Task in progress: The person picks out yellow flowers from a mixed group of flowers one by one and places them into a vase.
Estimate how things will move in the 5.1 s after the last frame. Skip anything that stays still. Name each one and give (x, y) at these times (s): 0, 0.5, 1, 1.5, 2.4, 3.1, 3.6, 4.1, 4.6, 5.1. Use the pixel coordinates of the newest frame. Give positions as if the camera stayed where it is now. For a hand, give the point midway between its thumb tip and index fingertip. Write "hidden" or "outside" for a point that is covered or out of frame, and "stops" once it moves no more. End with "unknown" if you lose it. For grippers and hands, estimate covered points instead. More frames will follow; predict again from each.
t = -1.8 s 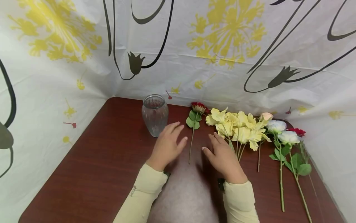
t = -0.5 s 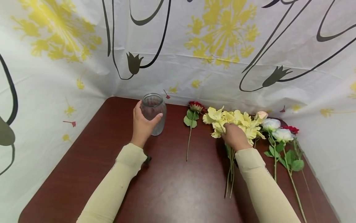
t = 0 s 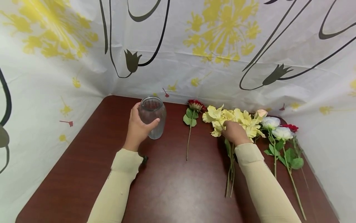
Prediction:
clear glass vase: (152, 118) (153, 122) (154, 123) (154, 125) (156, 129) stops
yellow flower: (215, 117) (215, 117) (216, 105) (224, 94) (269, 92) (219, 91) (190, 91) stops
left hand: (153, 111) (153, 115) (154, 118) (154, 119) (156, 123) stops
right hand: (227, 130) (228, 131) (224, 123) (219, 114) (229, 99) (190, 100) (178, 117) (211, 125) (233, 132) (236, 137)

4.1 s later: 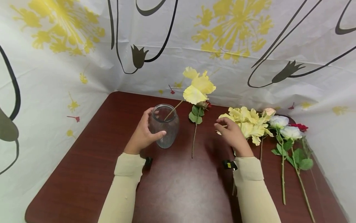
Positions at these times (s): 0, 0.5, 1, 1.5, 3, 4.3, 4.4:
yellow flower: (240, 115) (240, 115) (240, 117) (238, 117) (258, 91) (294, 90) (291, 88)
right hand: (218, 123) (240, 131) (243, 136) (244, 137) (251, 112) (258, 105) (255, 103)

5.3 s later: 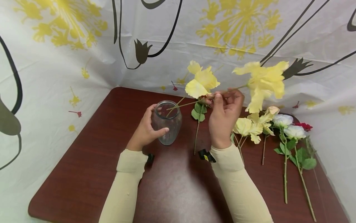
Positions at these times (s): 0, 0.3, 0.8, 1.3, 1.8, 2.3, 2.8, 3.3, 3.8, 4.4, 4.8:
yellow flower: (263, 82) (235, 83) (201, 82) (197, 91) stops
yellow flower with green leaf: (243, 127) (243, 127) (243, 127) (243, 127) (243, 127) (247, 124) (247, 124) (246, 124) (249, 129) (245, 124) (245, 117)
right hand: (226, 91) (208, 94) (185, 105) (212, 117) (234, 129) (237, 134) (238, 136) (243, 134) (245, 143) (243, 139) (242, 131)

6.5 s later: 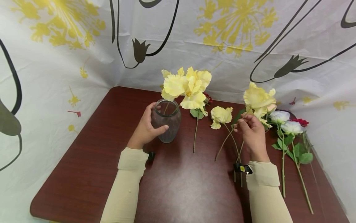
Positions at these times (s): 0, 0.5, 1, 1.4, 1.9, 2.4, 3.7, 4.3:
yellow flower with green leaf: (258, 100) (268, 94) (289, 81) (293, 81) (266, 81) (233, 80) (180, 102) (180, 102)
right hand: (243, 118) (245, 112) (249, 96) (248, 89) (228, 88) (204, 92) (232, 120) (229, 129)

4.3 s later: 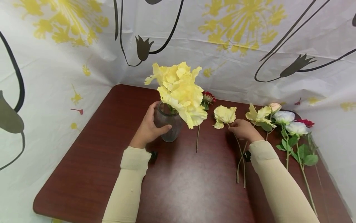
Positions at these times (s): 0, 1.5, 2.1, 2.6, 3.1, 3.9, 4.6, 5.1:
yellow flower: (225, 116) (248, 100) (249, 96) (254, 89) (256, 86) (253, 86) (253, 87) (273, 84)
right hand: (233, 129) (241, 116) (242, 112) (244, 109) (243, 106) (241, 106) (239, 107) (247, 101)

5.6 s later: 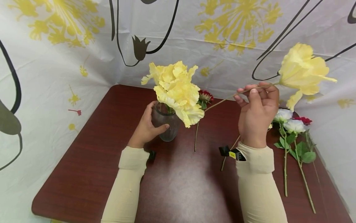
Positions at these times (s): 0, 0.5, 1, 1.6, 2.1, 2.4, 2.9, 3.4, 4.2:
yellow flower: (299, 74) (293, 77) (293, 78) (263, 82) (224, 75) (208, 81) stops
yellow flower: (261, 113) (261, 113) (261, 113) (261, 113) (261, 113) (261, 113) (261, 113) (259, 113) (253, 104)
right hand: (258, 85) (251, 82) (248, 81) (226, 86) (200, 93) (188, 109) (236, 123) (251, 129) (249, 123)

